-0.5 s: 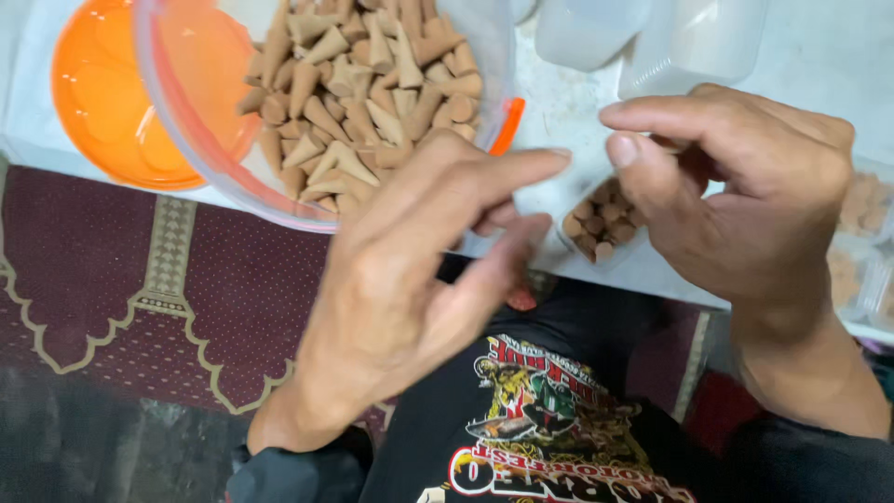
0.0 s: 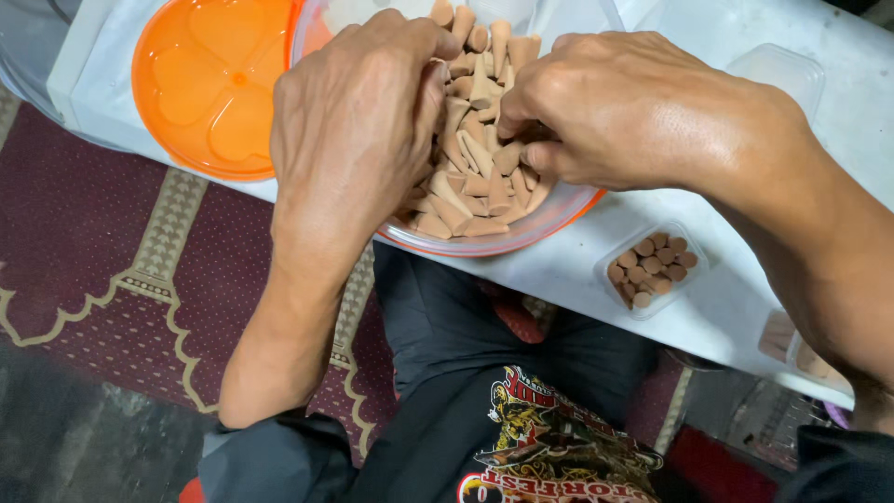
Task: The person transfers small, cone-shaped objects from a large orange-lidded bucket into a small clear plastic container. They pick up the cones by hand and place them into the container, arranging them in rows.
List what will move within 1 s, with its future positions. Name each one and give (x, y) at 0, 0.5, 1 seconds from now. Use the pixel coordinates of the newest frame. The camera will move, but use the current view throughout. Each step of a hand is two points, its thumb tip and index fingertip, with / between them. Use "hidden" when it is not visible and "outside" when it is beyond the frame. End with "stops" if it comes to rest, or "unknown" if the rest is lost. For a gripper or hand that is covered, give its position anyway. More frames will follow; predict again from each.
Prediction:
left hand: (432, 74)/(438, 49) (427, 74)/(455, 58) (432, 68)/(454, 49)
right hand: (546, 153)/(534, 149) (485, 202)/(514, 185) (492, 153)/(455, 162)

